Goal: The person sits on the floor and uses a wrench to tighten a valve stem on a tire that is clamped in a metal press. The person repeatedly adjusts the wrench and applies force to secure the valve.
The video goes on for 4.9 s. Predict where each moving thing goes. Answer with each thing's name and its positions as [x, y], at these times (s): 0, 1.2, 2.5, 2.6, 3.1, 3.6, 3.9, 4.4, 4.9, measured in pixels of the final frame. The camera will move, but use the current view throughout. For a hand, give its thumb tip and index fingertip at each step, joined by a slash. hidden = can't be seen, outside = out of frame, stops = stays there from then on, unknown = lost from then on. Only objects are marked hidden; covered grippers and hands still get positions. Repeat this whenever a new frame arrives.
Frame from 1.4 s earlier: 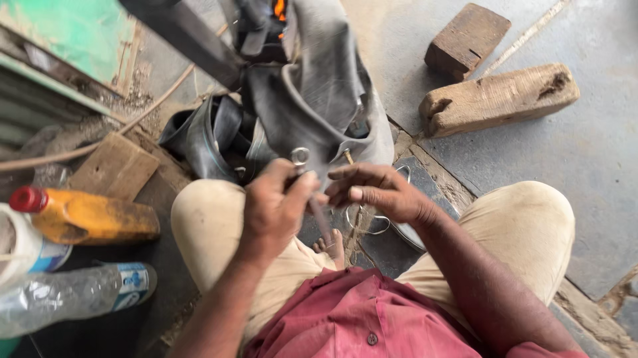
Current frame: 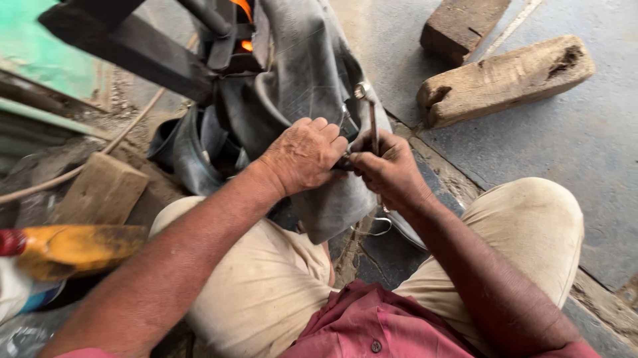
steel double-ended ring wrench: [374, 144] [401, 194] [391, 175] [390, 172] [384, 169] [366, 160] [365, 143] stops
large grey rubber inner tube with brass valve: [314, 99] [311, 113] [306, 113] [304, 112] [303, 112] [313, 108] stops
left hand: [336, 165]/[331, 153] [351, 167]/[327, 146] [347, 161]/[330, 144] [348, 162]/[330, 143] [347, 163]/[330, 143] [348, 161]/[329, 147] [356, 178]/[350, 134] [348, 164]/[332, 150] [343, 175]/[325, 149]
right hand: [352, 157]/[353, 150] [402, 182]/[385, 177] [397, 179]/[395, 179] [392, 177]/[390, 174] [380, 177]/[384, 182] [352, 165]/[358, 156] [353, 158]/[355, 156] [355, 159]/[358, 154] [355, 153]/[362, 154]

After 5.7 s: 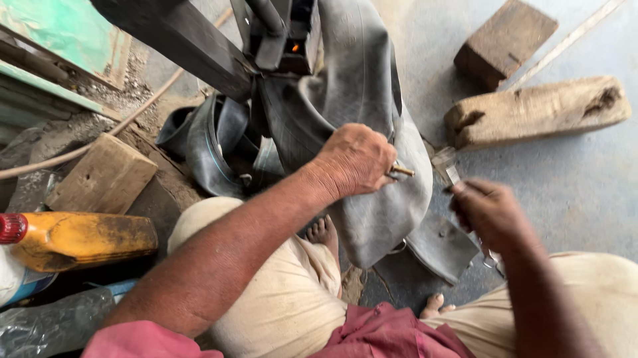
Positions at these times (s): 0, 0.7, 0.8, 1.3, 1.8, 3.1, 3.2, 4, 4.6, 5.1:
steel double-ended ring wrench: [469, 209] [462, 209] [467, 205] [446, 238] [412, 239] [399, 230] [399, 229] [416, 222] [427, 213] [434, 205]
left hand: [393, 183]/[368, 166] [393, 180]/[375, 165] [394, 177]/[377, 166] [399, 183]/[374, 164] [400, 178]/[377, 162] [399, 170]/[379, 160] [404, 174]/[379, 159] [400, 171]/[383, 158] stops
right hand: [463, 180]/[455, 191] [460, 177]/[452, 174] [465, 173]/[455, 173] [464, 213]/[444, 212] [429, 213]/[411, 215] [417, 202]/[395, 212] [417, 204]/[393, 220] [422, 208]/[402, 239] [430, 203]/[416, 235] [435, 199]/[423, 226]

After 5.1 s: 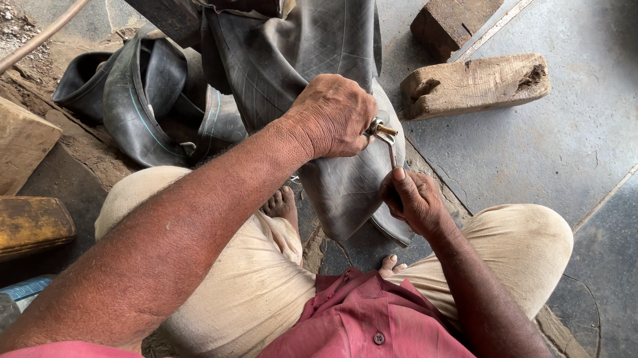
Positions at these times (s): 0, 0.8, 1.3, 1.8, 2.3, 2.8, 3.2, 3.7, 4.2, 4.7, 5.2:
steel double-ended ring wrench: [397, 177] [401, 163] [405, 161] [403, 180] [406, 181] [409, 196] [424, 104] [412, 98] [414, 97] [414, 90] [432, 194]
left hand: [365, 141]/[349, 124] [366, 140]/[350, 123] [366, 141]/[350, 126] [365, 130]/[352, 124] [366, 139]/[346, 123] [364, 149]/[344, 123] [352, 139]/[345, 123] [374, 159]/[385, 123] [363, 137]/[354, 131] [357, 139]/[339, 129] [373, 133]/[351, 118]
right hand: [399, 171]/[384, 198] [402, 163]/[395, 190] [406, 161]/[400, 186] [411, 189]/[397, 209] [421, 199]/[407, 206] [398, 211]/[384, 223] [381, 142]/[379, 151] [375, 139]/[372, 151] [376, 141]/[374, 151] [387, 139]/[380, 150] [438, 216]/[411, 217]

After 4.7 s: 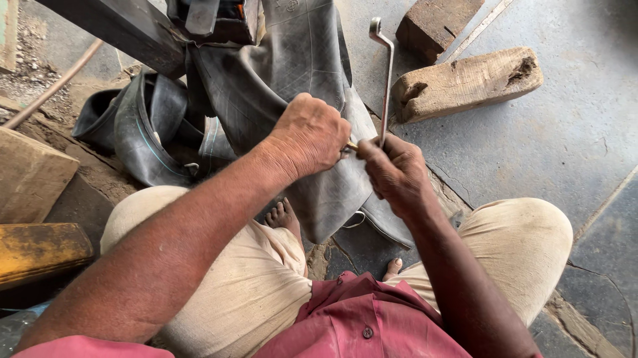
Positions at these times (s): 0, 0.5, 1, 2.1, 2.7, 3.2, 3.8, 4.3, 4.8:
steel double-ended ring wrench: [387, 97] [416, 195] [381, 199] [362, 201] [363, 202] [375, 192] [372, 194] [387, 182] [381, 180]
left hand: [342, 148]/[323, 140] [354, 142]/[333, 129] [354, 141]/[331, 128] [350, 135]/[333, 129] [356, 137]/[333, 126] [358, 138]/[334, 126] [357, 141]/[331, 130] [349, 143]/[333, 130] [355, 141]/[332, 132]
right hand: [367, 146]/[362, 157] [423, 217]/[399, 220] [393, 214]/[372, 226] [368, 208]/[348, 228] [368, 199]/[346, 225] [382, 196]/[364, 221] [379, 198]/[357, 226] [391, 184]/[380, 212] [386, 184]/[374, 215]

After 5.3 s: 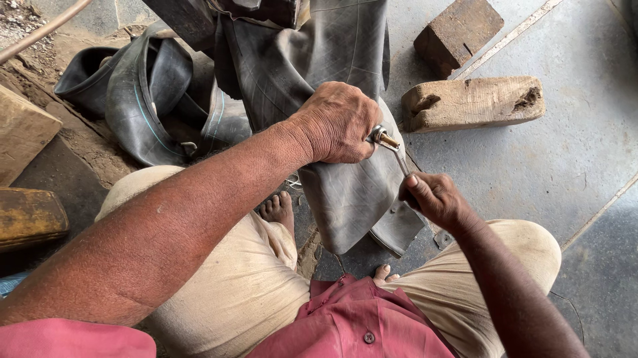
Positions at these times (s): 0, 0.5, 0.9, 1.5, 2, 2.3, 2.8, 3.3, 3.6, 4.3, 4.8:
steel double-ended ring wrench: [407, 173] [425, 176] [419, 177] [405, 173] [413, 164] [420, 158] [432, 148] [439, 137] [443, 127] [423, 108] [557, 125]
left hand: [365, 144]/[356, 136] [375, 139]/[358, 134] [374, 145]/[362, 130] [362, 144]/[347, 138] [362, 144]/[348, 140] [363, 143]/[347, 138] [361, 146]/[346, 145] [361, 148]/[345, 143] [360, 147]/[346, 142] [361, 148]/[348, 147] [360, 159]/[357, 130]
right hand: [410, 178]/[405, 201] [433, 179]/[429, 192] [428, 171]/[422, 183] [410, 180]/[409, 197] [418, 167]/[421, 176] [425, 160]/[429, 167] [436, 151]/[443, 152] [443, 145]/[456, 139] [452, 132]/[468, 121] [455, 82]/[470, 56] [580, 147]/[554, 149]

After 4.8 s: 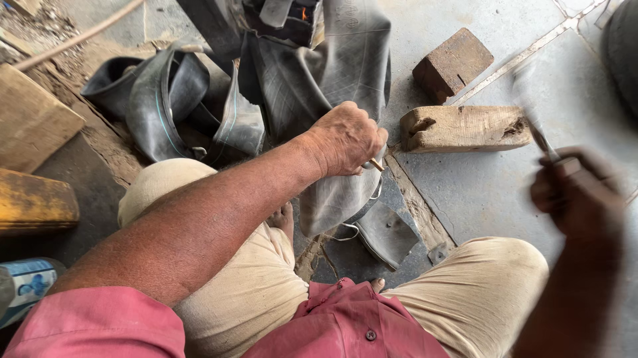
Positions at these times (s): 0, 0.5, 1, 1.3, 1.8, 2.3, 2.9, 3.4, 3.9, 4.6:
steel double-ended ring wrench: [543, 144] [402, 154] [397, 150] [409, 150] [421, 151] [419, 195] [400, 203] [396, 204] stops
large grey rubber inner tube with brass valve: [331, 93] [338, 91] [347, 96] [344, 98] [342, 97] [342, 92] [339, 91] stops
left hand: [363, 170]/[362, 144] [353, 181]/[371, 144] [365, 175]/[382, 154] [357, 166]/[353, 155] [359, 171]/[341, 154] [381, 153]/[356, 142] [383, 153]/[356, 138] [384, 152]/[356, 138] [381, 152]/[358, 137] [383, 150]/[361, 136]
right hand: [565, 165]/[541, 166] [379, 170]/[376, 167] [371, 172]/[372, 168] [378, 170]/[382, 167] [417, 169]/[404, 170] [427, 200]/[401, 211] [408, 206]/[385, 220] [406, 208]/[382, 222] stops

